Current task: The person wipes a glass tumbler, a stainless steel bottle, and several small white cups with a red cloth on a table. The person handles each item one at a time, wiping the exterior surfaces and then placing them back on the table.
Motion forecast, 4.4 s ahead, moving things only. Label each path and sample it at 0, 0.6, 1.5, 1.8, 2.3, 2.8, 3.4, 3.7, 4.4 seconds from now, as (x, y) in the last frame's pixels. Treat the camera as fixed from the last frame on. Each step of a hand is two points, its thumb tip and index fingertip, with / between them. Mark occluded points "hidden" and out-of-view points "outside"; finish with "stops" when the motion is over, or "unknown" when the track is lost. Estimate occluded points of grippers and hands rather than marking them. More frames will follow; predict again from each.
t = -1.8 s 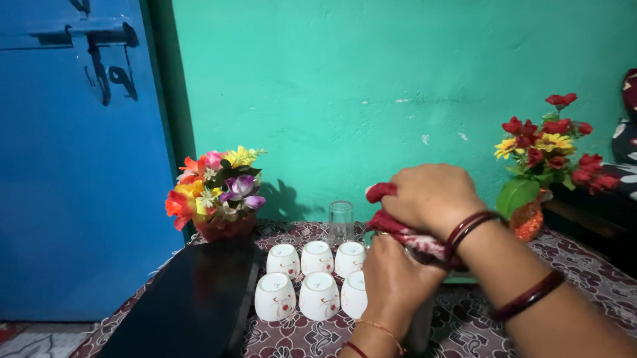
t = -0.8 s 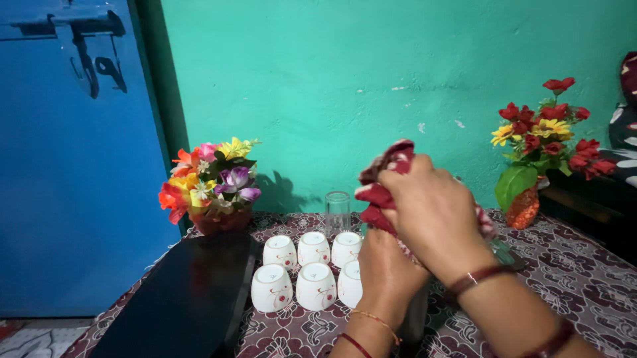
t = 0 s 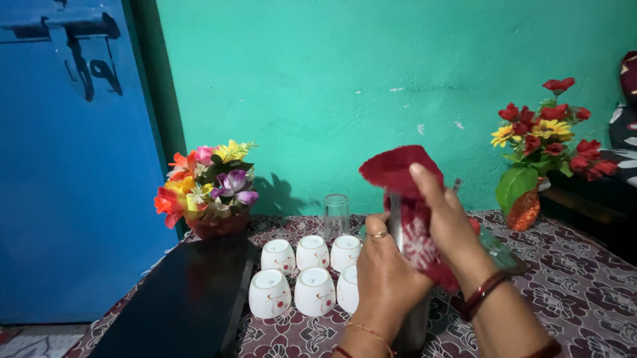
stainless steel bottle: (410, 266) (411, 282) (408, 265) (408, 258) (399, 266) (416, 283) (417, 275) (414, 263) (419, 276)
red and white cloth: (412, 207) (387, 201) (408, 235) (411, 294) (434, 316) (417, 207) (426, 257) (422, 302) (453, 264)
left hand: (442, 247)/(389, 217) (448, 258)/(387, 219) (425, 294)/(389, 223) (410, 247)/(388, 204) (428, 257)/(375, 212) (416, 266)/(395, 222) (396, 222)/(374, 200) (447, 237)/(396, 206) (422, 254)/(402, 225)
right hand: (419, 170)/(396, 192) (374, 197)/(384, 181) (388, 241)/(397, 213) (387, 307)/(398, 264) (422, 320)/(424, 278) (395, 201)/(410, 174) (405, 261)/(418, 227) (393, 321)/(405, 263) (422, 235)/(426, 208)

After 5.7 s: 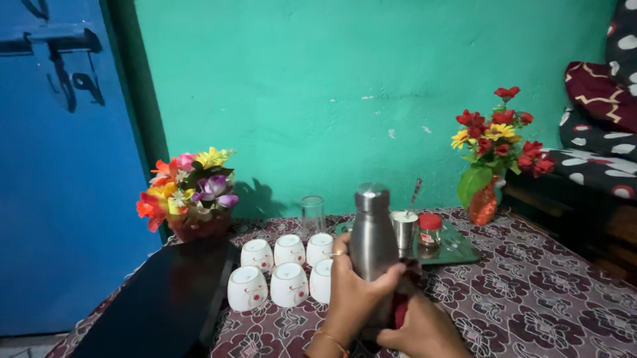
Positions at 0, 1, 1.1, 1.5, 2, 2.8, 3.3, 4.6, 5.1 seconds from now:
stainless steel bottle: (374, 259) (364, 248) (362, 249) (355, 258) (360, 252) (366, 237) (370, 247) (376, 230) (378, 219)
red and white cloth: (401, 308) (372, 193) (371, 195) (384, 230) (393, 222) (379, 264) (407, 314) (408, 287) (413, 306)
left hand: (401, 267)/(359, 233) (389, 260)/(346, 222) (381, 264)/(346, 219) (343, 220)/(343, 199) (374, 230)/(354, 199) (368, 249)/(350, 200) (388, 258)/(355, 215) (398, 250)/(366, 225) (407, 245)/(369, 217)
right hand: (374, 335)/(385, 285) (343, 195)/(376, 163) (344, 201)/(376, 165) (368, 231)/(375, 212) (416, 199)/(407, 185) (348, 270)/(386, 235) (386, 286)/(396, 270) (386, 280)/(398, 253) (420, 241)/(395, 249)

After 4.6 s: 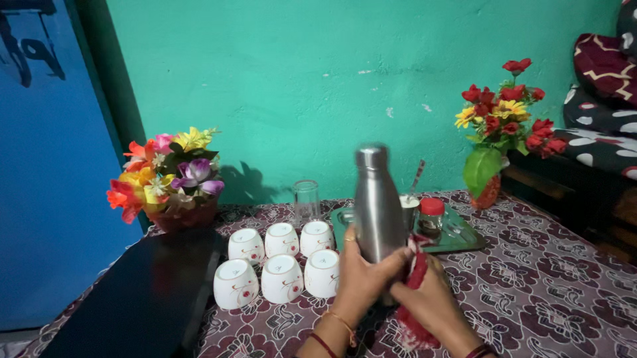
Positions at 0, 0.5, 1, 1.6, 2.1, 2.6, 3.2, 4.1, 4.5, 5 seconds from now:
stainless steel bottle: (381, 227) (384, 214) (377, 208) (354, 189) (330, 201) (316, 199) (322, 207) (329, 222) stops
red and white cloth: (416, 288) (421, 309) (415, 314) (403, 298) (377, 288) (380, 285) (379, 246) (388, 251) (390, 253) (382, 260)
left hand: (407, 251)/(369, 221) (418, 246)/(374, 212) (412, 241)/(365, 207) (343, 164)/(359, 178) (308, 171)/(336, 192) (283, 170)/(324, 187) (297, 184)/(321, 200) (309, 202)/(332, 212) (305, 201)/(324, 211) (307, 200)/(325, 208)
right hand: (391, 281)/(404, 249) (430, 237)/(401, 245) (418, 243)/(389, 261) (416, 253)/(398, 259) (390, 253)/(384, 258) (387, 269)/(391, 246) (382, 237)/(390, 216) (383, 251)/(389, 226) (380, 243)/(392, 218) (369, 254)/(378, 232)

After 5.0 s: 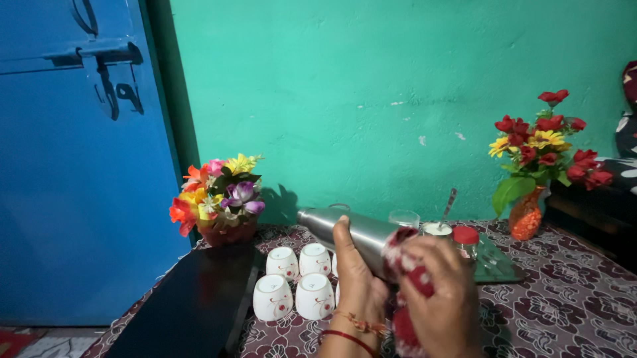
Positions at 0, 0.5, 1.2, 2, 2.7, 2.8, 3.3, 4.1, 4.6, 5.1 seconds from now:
red and white cloth: (410, 278) (413, 292) (413, 283) (411, 285) (423, 297) (410, 303) (408, 300) (415, 301) (419, 293) (415, 302)
left hand: (341, 220)/(357, 228) (342, 214)/(354, 224) (347, 214)/(357, 227) (347, 216)/(357, 228) (347, 216)/(363, 225) (349, 216)/(366, 225) (348, 210)/(361, 220) (346, 214)/(364, 222) (343, 214)/(360, 222) (355, 214)/(368, 221)
right hand: (397, 273)/(406, 252) (401, 281)/(408, 261) (408, 284)/(414, 260) (406, 290)/(409, 264) (414, 287)/(419, 266) (403, 296)/(408, 274) (405, 293)/(408, 268) (406, 294)/(414, 275) (407, 294)/(411, 268) (410, 297)/(413, 275)

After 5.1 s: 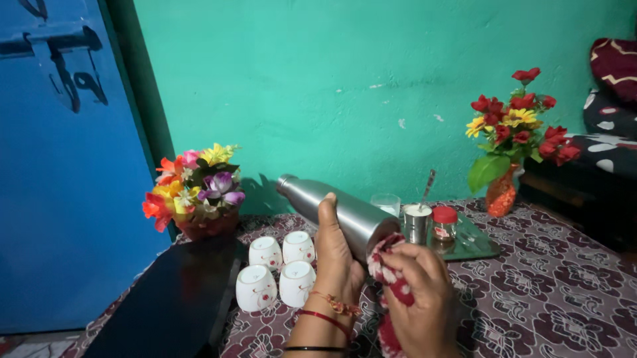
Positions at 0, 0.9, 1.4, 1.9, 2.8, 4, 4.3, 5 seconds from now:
stainless steel bottle: (342, 215) (352, 217) (353, 218) (347, 212) (343, 223) (344, 201) (367, 213) (369, 217)
red and white cloth: (391, 280) (408, 272) (408, 265) (393, 275) (402, 284) (379, 244) (423, 300) (392, 206)
left hand: (329, 195)/(344, 203) (339, 198)/(352, 207) (337, 197)/(353, 205) (333, 195)/(351, 203) (327, 202)/(345, 208) (359, 212)/(354, 205) (373, 221)/(355, 202) (365, 230)/(368, 218)
right hand: (386, 276)/(388, 254) (400, 260)/(410, 241) (402, 268)/(408, 243) (390, 279)/(393, 254) (390, 271)/(393, 251) (368, 259)/(379, 226) (402, 201)/(384, 200) (387, 239)/(392, 203)

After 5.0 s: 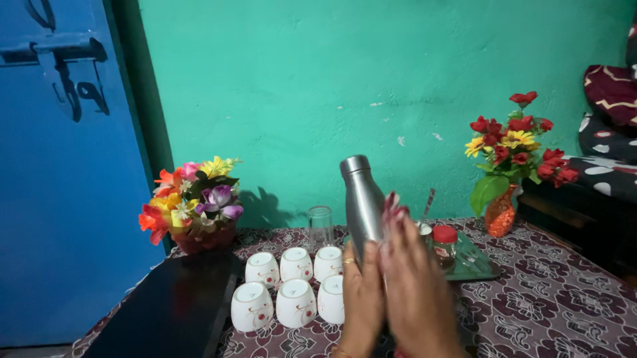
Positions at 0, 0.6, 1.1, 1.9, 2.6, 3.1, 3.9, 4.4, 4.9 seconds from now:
stainless steel bottle: (371, 234) (400, 258) (417, 248) (443, 252) (442, 252) (448, 257) (451, 248) (443, 257) (447, 249)
red and white cloth: (395, 224) (446, 287) (461, 274) (475, 288) (474, 290) (477, 292) (474, 287) (469, 296) (470, 290)
left hand: (367, 247)/(370, 234) (368, 249)/(408, 251) (372, 251)/(389, 252) (397, 265)/(386, 249) (423, 290)/(387, 242) (398, 267)/(392, 259) (428, 295)/(393, 249) (426, 303)/(385, 250) (431, 303)/(397, 249)
right hand: (390, 256)/(394, 221) (401, 208)/(395, 195) (447, 184)/(439, 188) (490, 209)/(480, 211) (496, 211)/(487, 211) (502, 213)/(489, 208) (498, 209)/(482, 209) (496, 215)/(484, 211) (497, 212)/(472, 209)

